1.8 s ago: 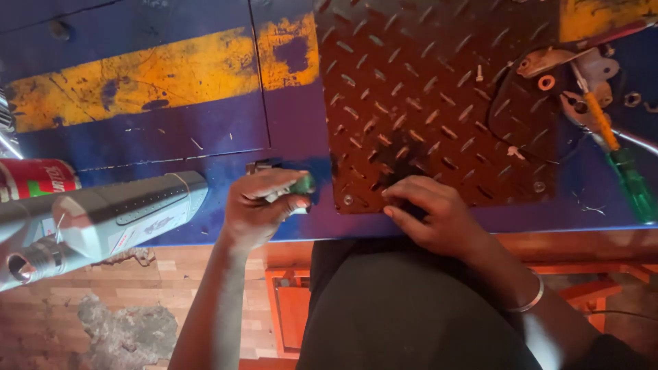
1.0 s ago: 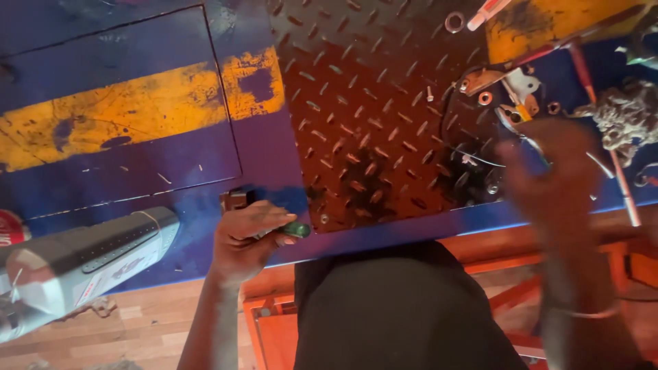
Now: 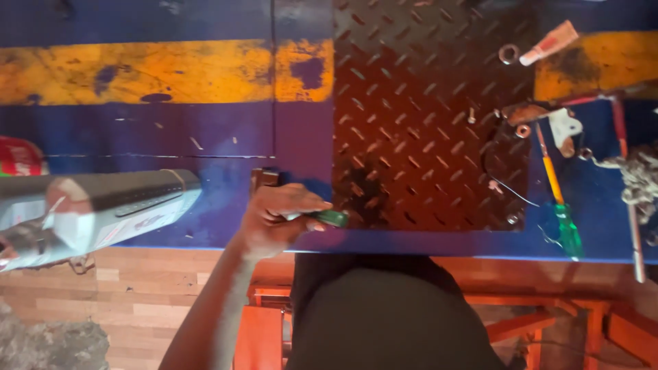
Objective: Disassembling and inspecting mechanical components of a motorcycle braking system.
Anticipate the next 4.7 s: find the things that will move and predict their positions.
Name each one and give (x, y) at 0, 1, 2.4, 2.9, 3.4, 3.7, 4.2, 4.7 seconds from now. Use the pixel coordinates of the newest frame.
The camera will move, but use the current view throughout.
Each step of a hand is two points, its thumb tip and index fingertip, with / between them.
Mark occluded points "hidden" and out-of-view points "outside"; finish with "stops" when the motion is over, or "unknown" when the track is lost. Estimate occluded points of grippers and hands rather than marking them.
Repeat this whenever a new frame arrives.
small green-handled screwdriver: (321, 217) (311, 207) (274, 199) (275, 199) (255, 183) (258, 183) (254, 193) (258, 198)
combination pliers: (566, 218) (530, 346) (384, 271) outside (393, 230) (400, 218) (274, 222) (244, 268)
left hand: (318, 227)/(327, 206) (314, 223)/(317, 206) (282, 212)/(280, 198) (283, 208)/(281, 197) (268, 195)/(260, 180) (270, 196)/(262, 180) (268, 199)/(263, 189) (270, 206)/(262, 198)

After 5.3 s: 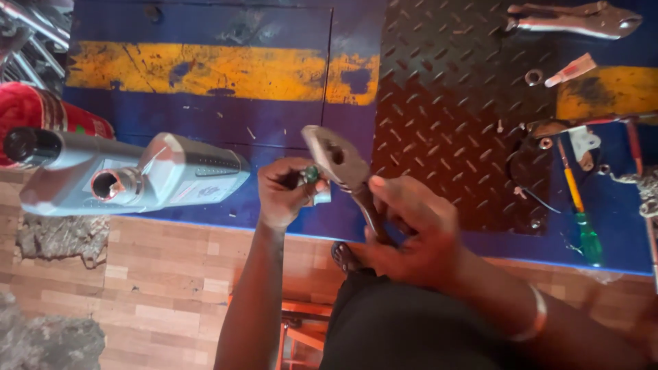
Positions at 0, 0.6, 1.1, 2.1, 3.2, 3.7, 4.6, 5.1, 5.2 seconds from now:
small green-handled screwdriver: (308, 176) (309, 177) (310, 175) (311, 171) hidden (378, 73) (423, 186) (369, 218) (370, 214)
combination pliers: (355, 185) (328, 171) (327, 189) (401, 176) (415, 175) stops
metal and black component body: (308, 193) (308, 193) (308, 193) (308, 193) hidden (320, 190) (350, 207) (325, 207) (326, 209)
flanged cylindrical metal cap: (322, 194) (322, 194) (322, 194) (322, 194) hidden (334, 180) (359, 184) (334, 188) (335, 192)
left hand: (321, 183)/(315, 171) (320, 184)/(319, 175) (321, 183)/(323, 174) (314, 183)/(312, 171) (330, 193)/(310, 153) (344, 208)/(307, 146) (382, 201)/(331, 183) (349, 203)/(311, 184) (346, 203)/(312, 184)
right hand: (360, 239)/(367, 175) (362, 233)/(346, 165) (361, 229)/(339, 169) (419, 215)/(408, 169) (314, 155)/(315, 164) (407, 8)/(373, 74) (454, 179)/(443, 171) (380, 218)/(382, 205) (375, 218)/(374, 203)

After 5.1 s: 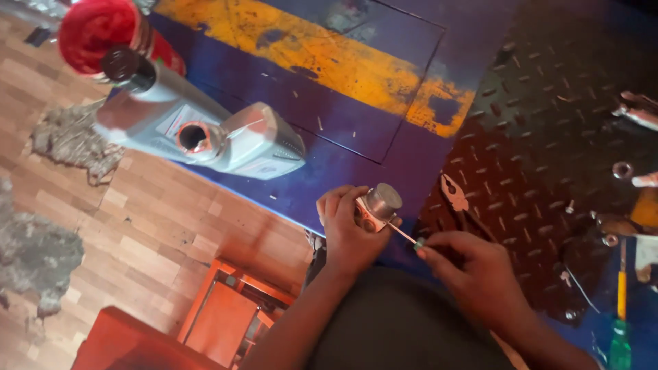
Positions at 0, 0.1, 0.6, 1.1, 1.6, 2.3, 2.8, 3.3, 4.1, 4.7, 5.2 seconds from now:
small green-handled screwdriver: (415, 244) (416, 240) (400, 220) (393, 212) (394, 211) (404, 214) (405, 218) (406, 216) (400, 204) hidden hidden
metal and black component body: (369, 216) (369, 218) (371, 208) (369, 202) (372, 197) (374, 199) (378, 204) stops
flanged cylindrical metal cap: (383, 200) (383, 204) (384, 193) (382, 186) (386, 179) (389, 186) (392, 188) (396, 189) (390, 183) stops
left hand: (395, 220)/(366, 190) (391, 219)/(366, 190) (385, 206)/(370, 180) (382, 200)/(368, 173) (390, 196)/(368, 169) (390, 199)/(375, 176) (392, 202)/(378, 177) (392, 203)/(381, 177) (392, 201)/(379, 175) (393, 197)/(382, 174) (394, 193)/(381, 173)
right hand: (428, 247)/(432, 235) (420, 245)/(423, 230) (416, 241)/(405, 223) (405, 235)/(398, 218) (403, 244)/(397, 219) (425, 248)/(410, 216) (417, 238)/(413, 221) (419, 235)/(413, 220) (407, 224)/(403, 213) (417, 221)/(405, 205) (416, 238)/(399, 206)

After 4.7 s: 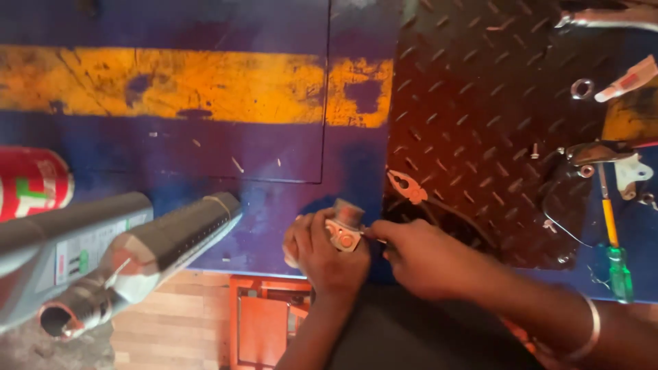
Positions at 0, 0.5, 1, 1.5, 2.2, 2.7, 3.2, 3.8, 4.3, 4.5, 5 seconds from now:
small green-handled screwdriver: hidden hidden hidden hidden hidden (370, 232) (373, 233) (370, 231) (366, 229) (366, 231) (355, 276)
metal and black component body: (341, 236) (339, 237) (336, 237) (331, 232) (338, 234) (342, 228) (342, 229) (344, 228) (343, 231) (343, 235) (319, 274)
flanged cylindrical metal cap: (347, 215) (345, 215) (341, 214) (335, 209) (345, 212) (348, 207) (348, 208) (351, 208) (349, 210) (350, 213) (325, 250)
left hand: (351, 227)/(329, 211) (352, 223)/(326, 211) (344, 223)/(321, 210) (341, 219)/(316, 208) (349, 221)/(328, 206) (351, 226)/(328, 196) (353, 226)/(326, 197) (356, 226)/(327, 197) (360, 225)/(325, 202) (356, 230)/(326, 206) (341, 280)/(304, 244)
right hand: (385, 253)/(368, 232) (392, 263)/(363, 229) (395, 249)/(360, 225) (395, 234)/(355, 217) (404, 251)/(374, 219) (392, 254)/(373, 235) (394, 252)/(380, 239) (391, 254)/(377, 239) (387, 251)/(371, 233) (386, 252)/(369, 234) (391, 301)/(361, 277)

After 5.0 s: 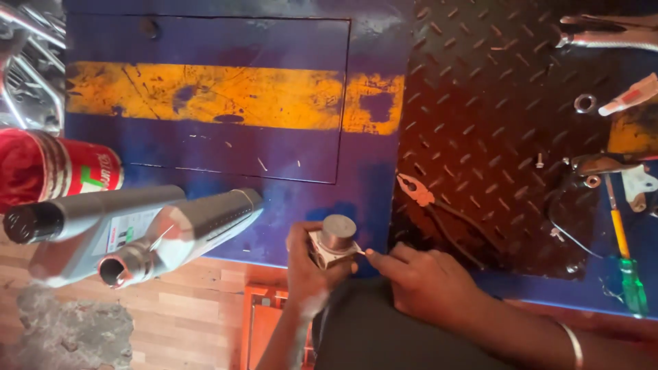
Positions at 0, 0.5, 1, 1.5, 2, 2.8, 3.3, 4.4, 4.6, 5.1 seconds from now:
small green-handled screwdriver: (363, 253) (367, 298) (367, 309) (368, 280) (354, 276) (350, 273) (367, 259) (372, 258) (369, 259) (373, 263)
metal and black component body: (332, 252) (341, 282) (344, 286) (343, 266) (340, 269) (338, 273) (343, 274) (351, 268) stops
flanged cylindrical metal cap: (338, 231) (345, 261) (346, 263) (348, 246) (343, 247) (343, 247) (350, 249) (355, 241) stops
left hand: (352, 259)/(320, 225) (353, 303)/(330, 256) (342, 306)/(340, 255) (362, 270)/(335, 221) (352, 273)/(327, 225) (352, 277)/(329, 226) (359, 275)/(339, 225) (364, 271)/(342, 220) stops
right hand: (395, 278)/(368, 254) (404, 320)/(376, 287) (398, 311)/(374, 291) (385, 288)/(370, 270) (396, 276)/(368, 269) (393, 269)/(364, 267) (407, 266)/(382, 262) (401, 274)/(379, 262) (403, 268)/(381, 262) (409, 280)/(383, 267)

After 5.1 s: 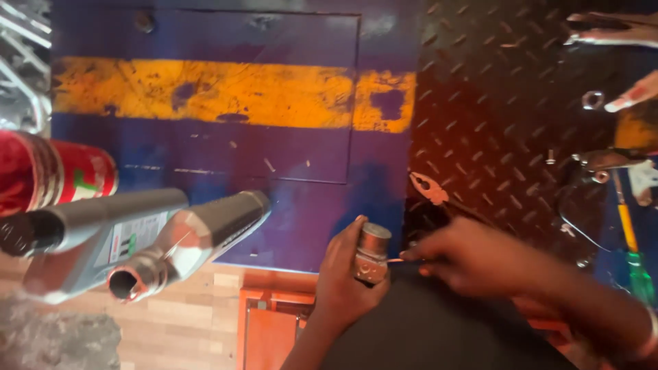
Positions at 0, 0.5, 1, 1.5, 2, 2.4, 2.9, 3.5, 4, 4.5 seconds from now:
small green-handled screwdriver: (401, 260) (396, 251) (393, 242) (395, 242) (441, 238) (511, 147) stops
metal and black component body: (369, 268) (368, 262) (367, 250) (370, 246) (377, 256) (377, 271) (390, 280) (386, 271) (361, 262) (354, 258)
flanged cylindrical metal cap: (374, 239) (371, 234) (369, 225) (368, 220) (381, 231) (389, 248) (421, 267) (456, 239) (433, 260) (396, 304)
left hand: (382, 269)/(359, 217) (383, 266)/(356, 213) (384, 253)/(350, 204) (391, 247)/(345, 196) (391, 262)/(361, 202) (383, 286)/(388, 215) (398, 296)/(400, 241) (386, 294)/(394, 242) (377, 282)/(357, 239) (359, 276)/(345, 241)
right hand: (429, 277)/(401, 265) (415, 274)/(399, 252) (405, 263)/(395, 243) (400, 251)/(388, 233) (450, 253)/(440, 235) (387, 249)/(390, 225) (421, 275)/(420, 255) (477, 217)/(448, 218) (467, 247)/(427, 229) (432, 313)/(393, 264)

